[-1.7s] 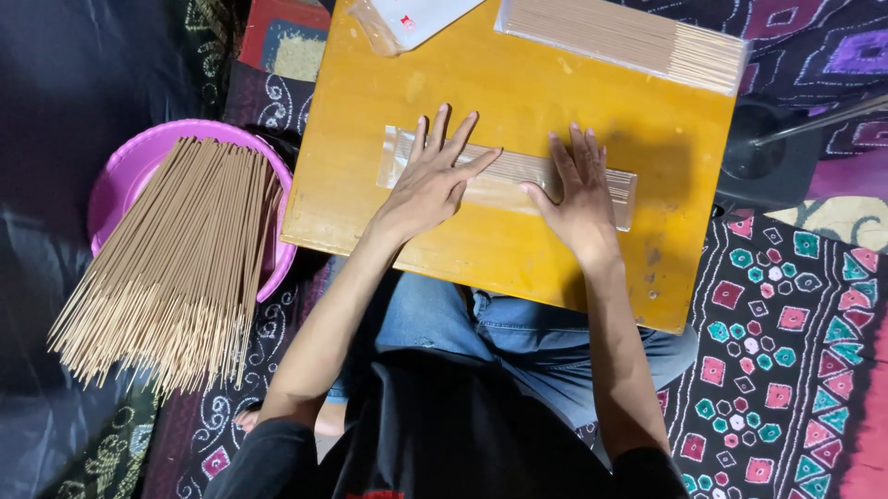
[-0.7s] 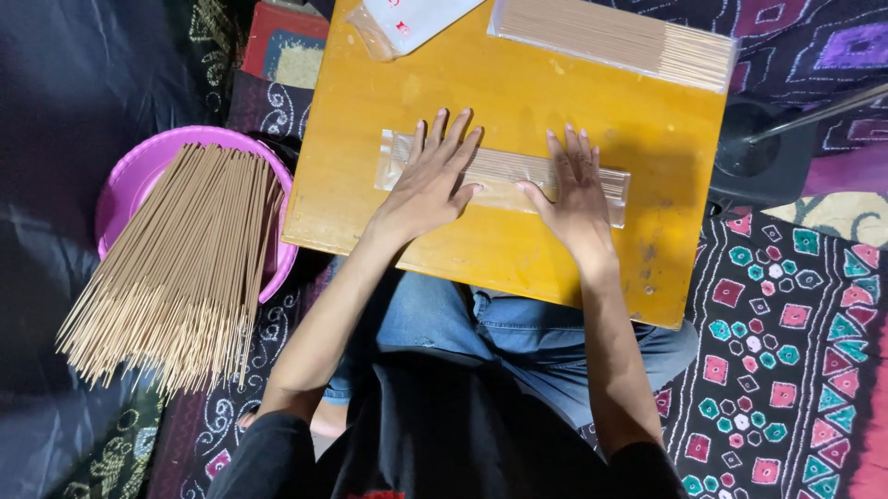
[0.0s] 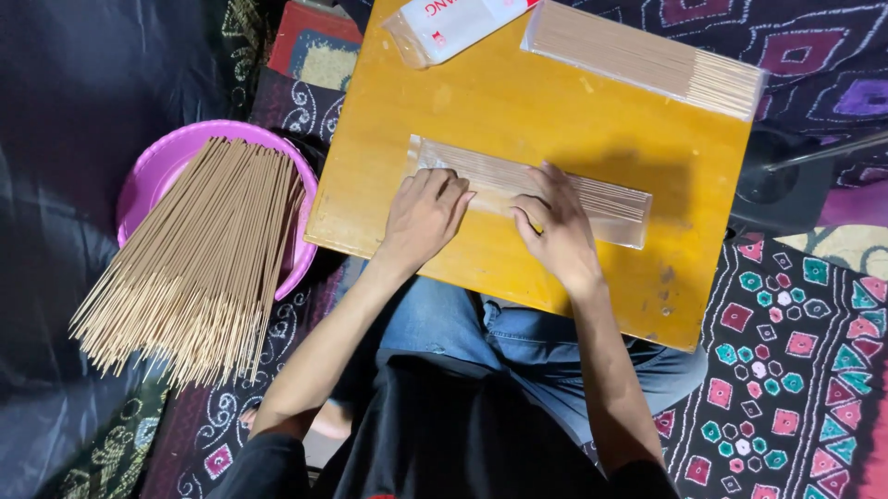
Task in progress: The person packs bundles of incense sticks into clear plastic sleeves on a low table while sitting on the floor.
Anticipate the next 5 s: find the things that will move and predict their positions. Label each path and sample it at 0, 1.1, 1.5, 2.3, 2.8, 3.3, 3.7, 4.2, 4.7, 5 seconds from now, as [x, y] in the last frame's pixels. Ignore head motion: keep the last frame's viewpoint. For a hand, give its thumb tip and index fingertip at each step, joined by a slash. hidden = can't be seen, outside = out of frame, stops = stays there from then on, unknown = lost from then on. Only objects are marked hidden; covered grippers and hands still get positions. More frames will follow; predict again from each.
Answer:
left hand: [472, 195]/[466, 185] [484, 202]/[486, 191] [464, 191]/[454, 183] [518, 222]/[506, 182] [517, 223]/[518, 195] [514, 220]/[513, 203] [513, 218]/[516, 205] [526, 186]/[528, 146] [490, 148]/[526, 122] [513, 199]/[525, 141]
right hand: [512, 207]/[516, 201] [523, 213]/[532, 200] [531, 213]/[540, 200] [525, 220]/[539, 196] [523, 221]/[527, 196] [540, 210]/[545, 197] [561, 206]/[561, 200] [532, 199]/[524, 155] [529, 223]/[507, 155] [541, 175]/[560, 140]

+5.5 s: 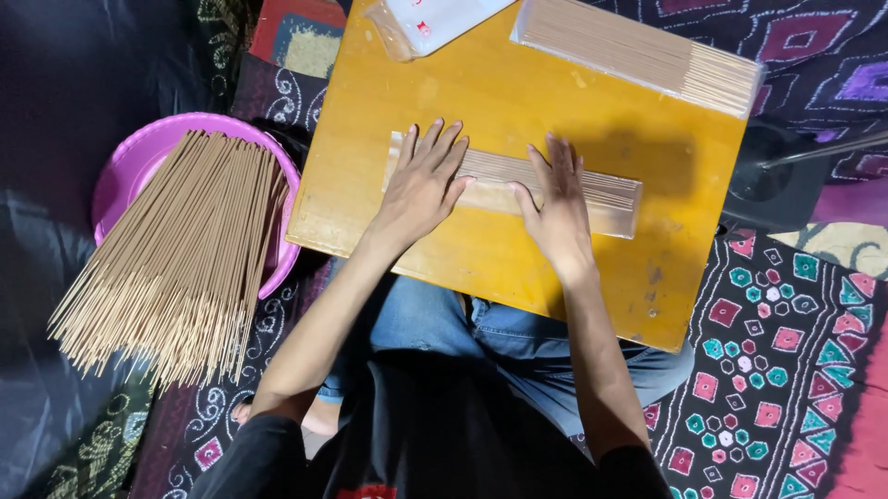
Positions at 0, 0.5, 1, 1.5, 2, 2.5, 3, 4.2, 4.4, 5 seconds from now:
left hand: [471, 180]/[467, 141] [478, 181]/[473, 148] [466, 192]/[445, 205] [510, 204]/[506, 172] [546, 212]/[539, 163] [545, 212]/[541, 163] unknown
right hand: [514, 185]/[528, 149] [513, 186]/[521, 164] [472, 194]/[470, 193] [589, 190]/[612, 172] [630, 209]/[684, 191] [627, 193]/[671, 180] [647, 177]/[684, 167] [609, 198]/[647, 185] [632, 207]/[670, 195] [567, 200]/[574, 188]

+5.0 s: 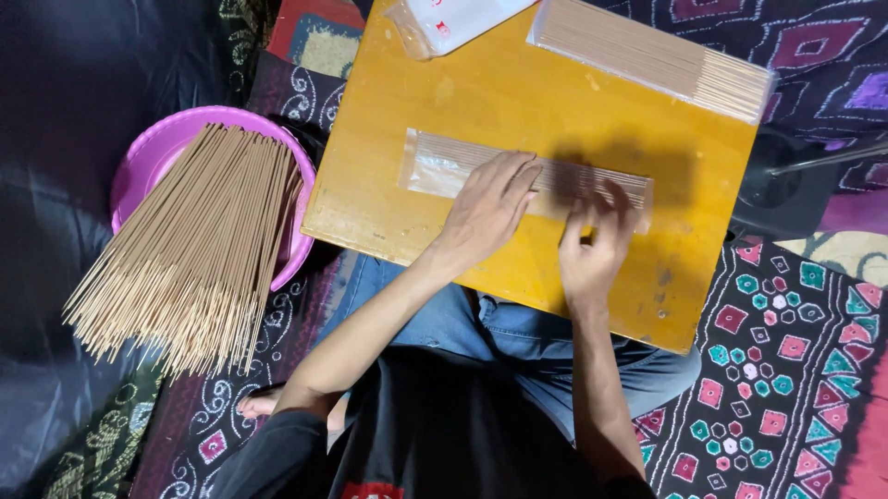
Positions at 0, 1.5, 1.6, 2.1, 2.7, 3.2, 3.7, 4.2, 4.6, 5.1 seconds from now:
left hand: [534, 196]/[542, 166] [485, 184]/[479, 146] [486, 184]/[481, 145] [486, 185]/[481, 143] [485, 185]/[481, 142] [481, 182]/[478, 148] [419, 193]/[421, 146] [265, 209]/[263, 192] [172, 235]/[152, 221] [172, 227]/[163, 221]
right hand: [583, 199]/[591, 187] [500, 174]/[526, 134] [507, 177]/[535, 137] [529, 187]/[561, 135] [549, 190]/[575, 143] [501, 189]/[516, 152] [423, 143]/[405, 100] [285, 182]/[262, 167] [223, 192]/[211, 186] [195, 178]/[187, 174]

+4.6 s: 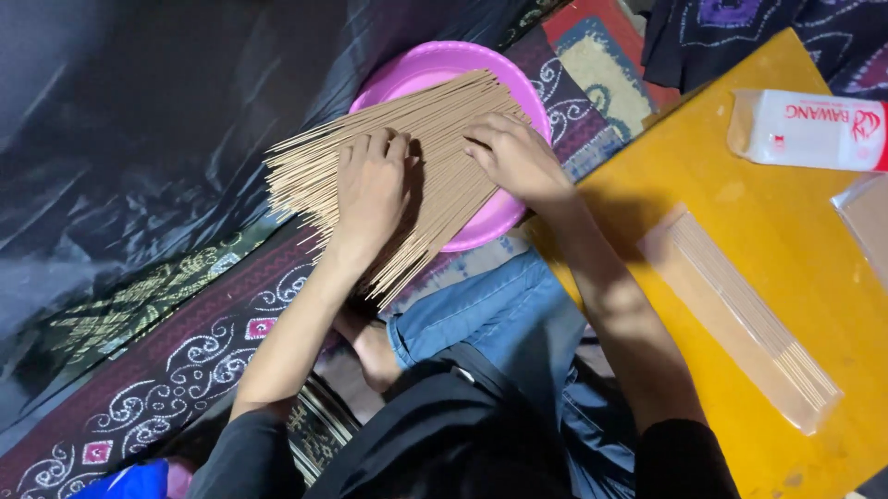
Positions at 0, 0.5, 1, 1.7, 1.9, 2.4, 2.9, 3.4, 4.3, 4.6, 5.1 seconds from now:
clear plastic sleeve of incense sticks: [741, 319] [741, 319] [741, 319] [741, 319] [741, 319] [741, 319] [741, 319] [741, 319] [720, 317] stops
single incense stick: hidden hidden hidden [427, 145] [485, 126] [754, 214] [879, 404] outside outside outside outside
left hand: [412, 162]/[406, 139] [398, 146]/[394, 136] [405, 148]/[401, 141] [417, 153]/[419, 137] [449, 155]/[464, 138] [568, 185]/[583, 140] [732, 305]/[745, 296] [794, 369]/[805, 362] [813, 405]/[806, 395] [808, 402]/[801, 391] [802, 401]/[803, 390]
right hand: [470, 150]/[462, 137] [447, 119]/[442, 110] [444, 115]/[451, 119] [467, 120]/[468, 121] [492, 107]/[487, 108] [592, 178]/[606, 171] [756, 326]/[762, 330] [850, 429]/[847, 415] outside outside outside

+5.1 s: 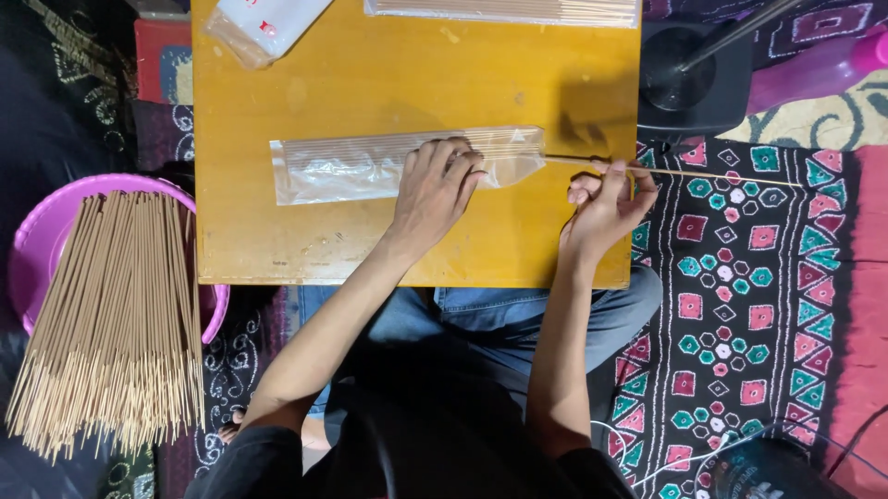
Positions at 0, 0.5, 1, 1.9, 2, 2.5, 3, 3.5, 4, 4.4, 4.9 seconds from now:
single incense stick: [672, 172] [632, 157] [590, 154] [552, 159] [549, 160] [510, 161] [499, 163] [462, 160] [418, 161] hidden hidden
left hand: [483, 171]/[475, 163] [482, 172]/[478, 150] [474, 170]/[466, 133] [478, 186]/[483, 190] [477, 183]/[481, 189] [475, 181]/[481, 189] [477, 182]/[480, 189] [476, 181]/[479, 190] [473, 180]/[479, 191] [475, 180]/[479, 191] [466, 181]/[470, 183]
right hand: [623, 165]/[631, 166] [584, 151]/[594, 155] [577, 151]/[567, 152] [599, 158]/[595, 154] [587, 153]/[586, 155] [554, 152]/[646, 145] [554, 159]/[654, 152] [577, 148]/[600, 140] [565, 144]/[539, 156] [561, 143]/[532, 159] [560, 140]/[532, 162]

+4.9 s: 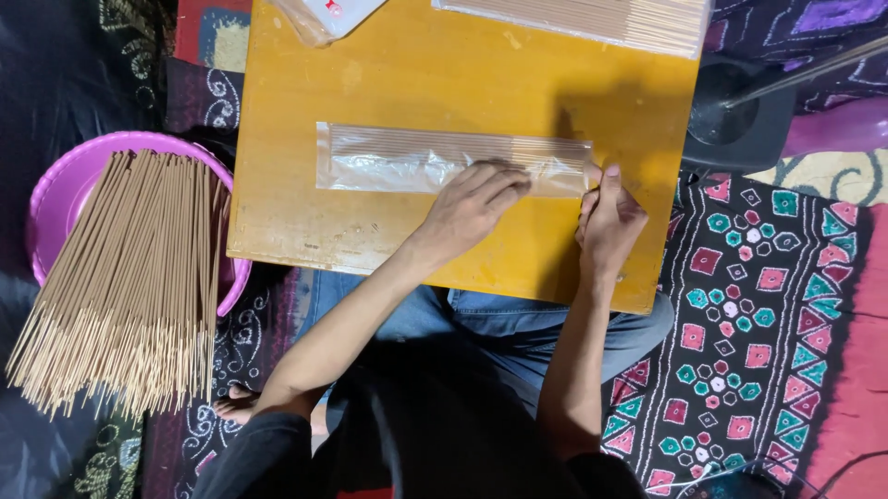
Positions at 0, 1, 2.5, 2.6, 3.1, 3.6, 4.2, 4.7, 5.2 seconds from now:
left hand: [520, 189]/[523, 192] [455, 175]/[446, 151] [412, 172]/[400, 168] [397, 172]/[377, 165] [437, 163]/[433, 124] [437, 165]/[429, 123] [436, 162]/[416, 114] [434, 168]/[369, 84] [433, 168]/[372, 86]
right hand: [618, 162]/[582, 179] [476, 166]/[481, 130] [477, 176]/[456, 175] [477, 178]/[457, 176] [478, 176]/[457, 174] [464, 156]/[480, 114] [449, 162]/[445, 125] [451, 166]/[461, 120] [454, 165]/[469, 120]

